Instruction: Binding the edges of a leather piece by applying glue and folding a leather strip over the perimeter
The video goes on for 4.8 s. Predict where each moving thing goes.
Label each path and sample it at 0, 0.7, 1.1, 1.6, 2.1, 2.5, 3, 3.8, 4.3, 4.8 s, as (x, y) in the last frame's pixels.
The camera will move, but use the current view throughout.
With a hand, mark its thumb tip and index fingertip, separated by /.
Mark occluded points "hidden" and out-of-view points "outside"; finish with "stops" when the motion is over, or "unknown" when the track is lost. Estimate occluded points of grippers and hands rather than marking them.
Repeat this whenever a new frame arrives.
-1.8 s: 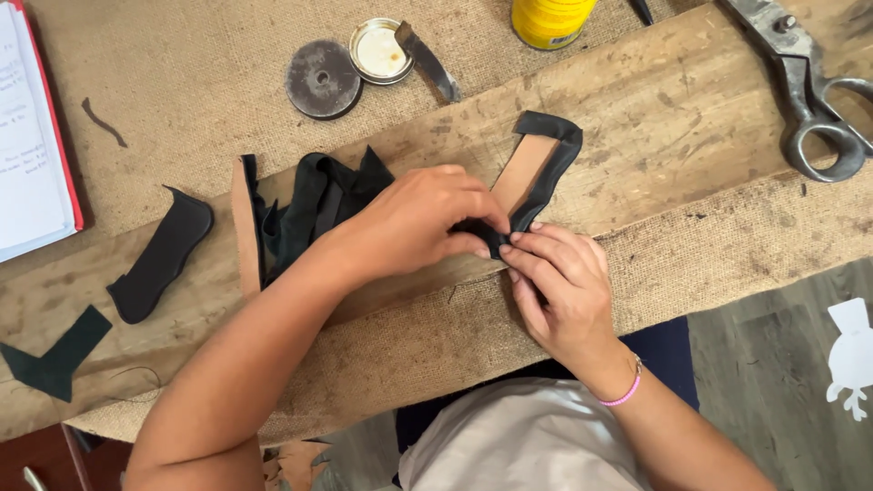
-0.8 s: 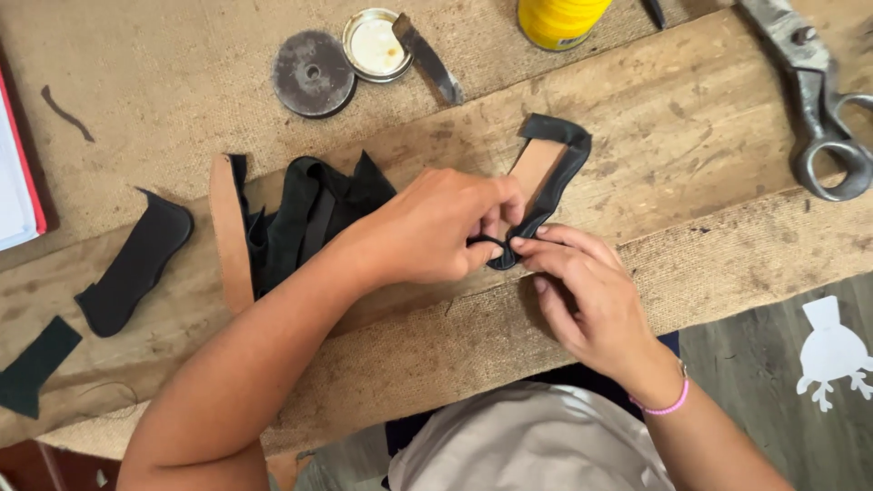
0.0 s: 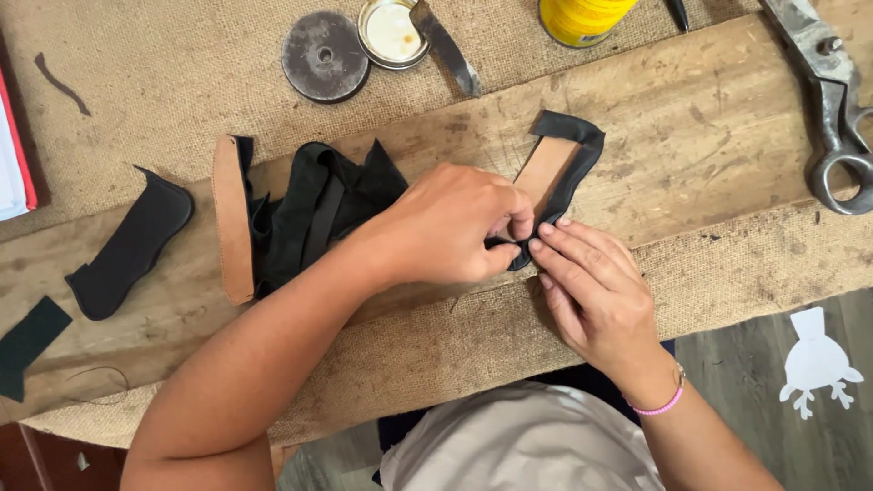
black leather piece with tan backing: (552, 181) (549, 184) (553, 181) (555, 188) (557, 191) (550, 186) (543, 186) (546, 193) (553, 187) (528, 232)
left hand: (518, 251)/(520, 239) (502, 256)/(491, 234) (504, 245)/(492, 229) (508, 234)/(494, 230) (494, 316)/(493, 257) (487, 313)/(498, 252) (510, 344)/(517, 247) (514, 313)/(520, 246) (509, 308)/(522, 241) (463, 273)/(490, 245)
right hand: (542, 271)/(530, 248) (533, 281)/(523, 247) (527, 294)/(509, 256) (500, 296)/(500, 255) (515, 292)/(509, 249) (552, 294)/(522, 262) (582, 289)/(548, 243) (566, 259)/(560, 234) (559, 275)/(534, 241) (662, 242)/(643, 219)

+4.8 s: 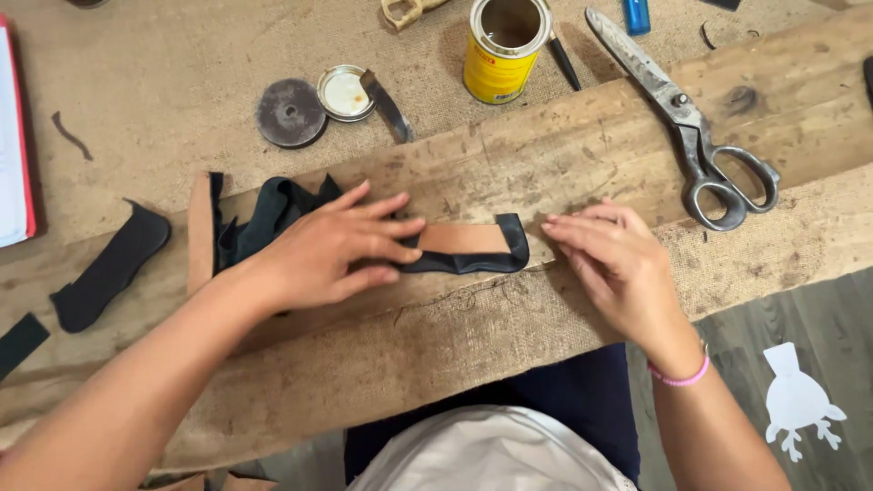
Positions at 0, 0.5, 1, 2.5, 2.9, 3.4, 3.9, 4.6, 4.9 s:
black leather piece with tan backing: (454, 244) (463, 243) stops
left hand: (399, 279)/(424, 257) (505, 285)/(491, 255) (523, 267)/(519, 247) (528, 258)/(528, 252) (527, 257)/(519, 248) (519, 247)/(516, 234) (518, 239)/(514, 241) (502, 222)/(514, 208) (514, 257)/(502, 237)
right hand: (560, 249)/(542, 230) (523, 241)/(520, 245) (538, 243)/(540, 225) (537, 253)/(542, 237) (536, 253)/(538, 237) (531, 262)/(530, 243) (516, 275)/(527, 229) (520, 266)/(516, 231) (547, 278)/(525, 240)

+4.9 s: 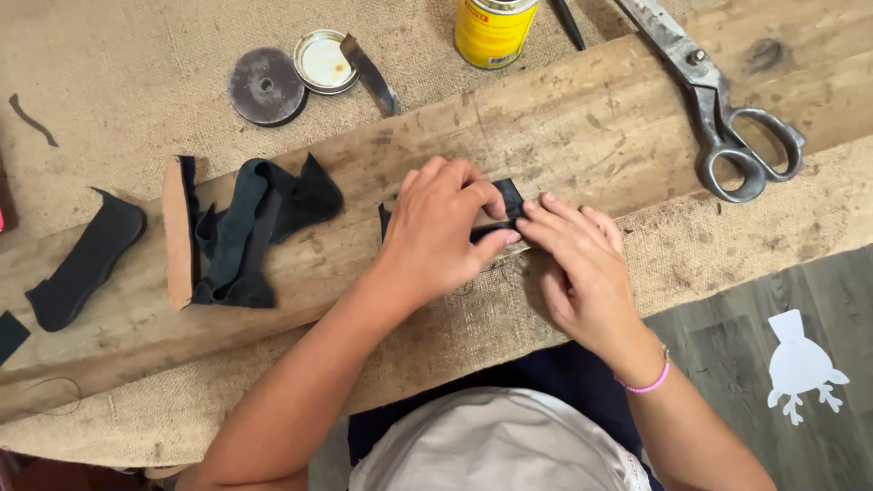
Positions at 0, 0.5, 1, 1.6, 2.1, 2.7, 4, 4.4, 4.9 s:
black leather piece with tan backing: (457, 221) (454, 218) (452, 218) (449, 228) (465, 270) (452, 310) (513, 378) stops
left hand: (508, 238)/(494, 217) (507, 227)/(492, 223) (508, 227)/(490, 221) (439, 234)/(434, 222) (472, 404)/(462, 383) (468, 334)/(446, 355) (527, 372)/(522, 368) (527, 379)/(524, 375) (524, 381)/(514, 350)
right hand: (544, 259)/(519, 219) (534, 262)/(507, 236) (523, 268)/(499, 237) (528, 259)/(496, 235) (539, 275)/(532, 268) (526, 351)/(516, 328) (542, 358)/(521, 345) (549, 360)/(539, 356) (535, 368)/(523, 351)

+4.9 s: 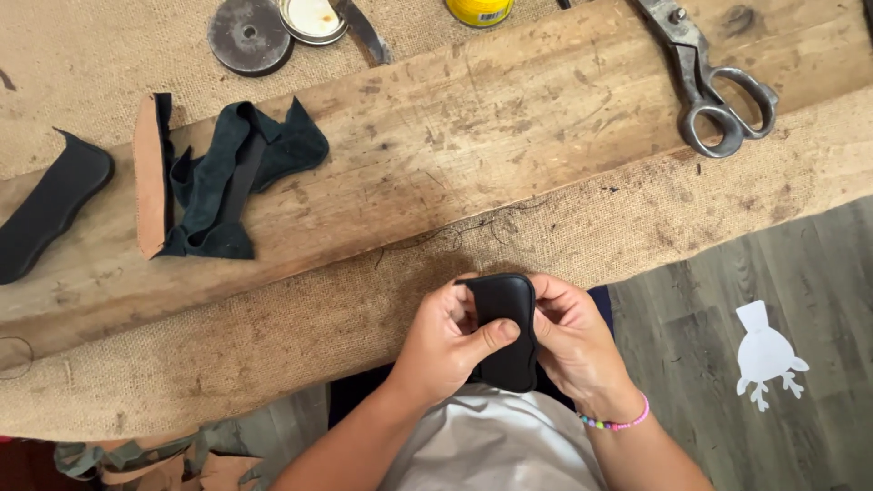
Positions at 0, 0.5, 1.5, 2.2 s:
black leather piece with tan backing: (505, 329) (475, 286) (466, 279) (469, 281)
left hand: (516, 327)/(506, 300) (487, 286)/(458, 300) (479, 280)/(452, 297) (466, 272)/(444, 282)
right hand: (528, 313)/(515, 301) (513, 288)/(516, 273) (495, 289)/(505, 282) (505, 274)/(509, 265)

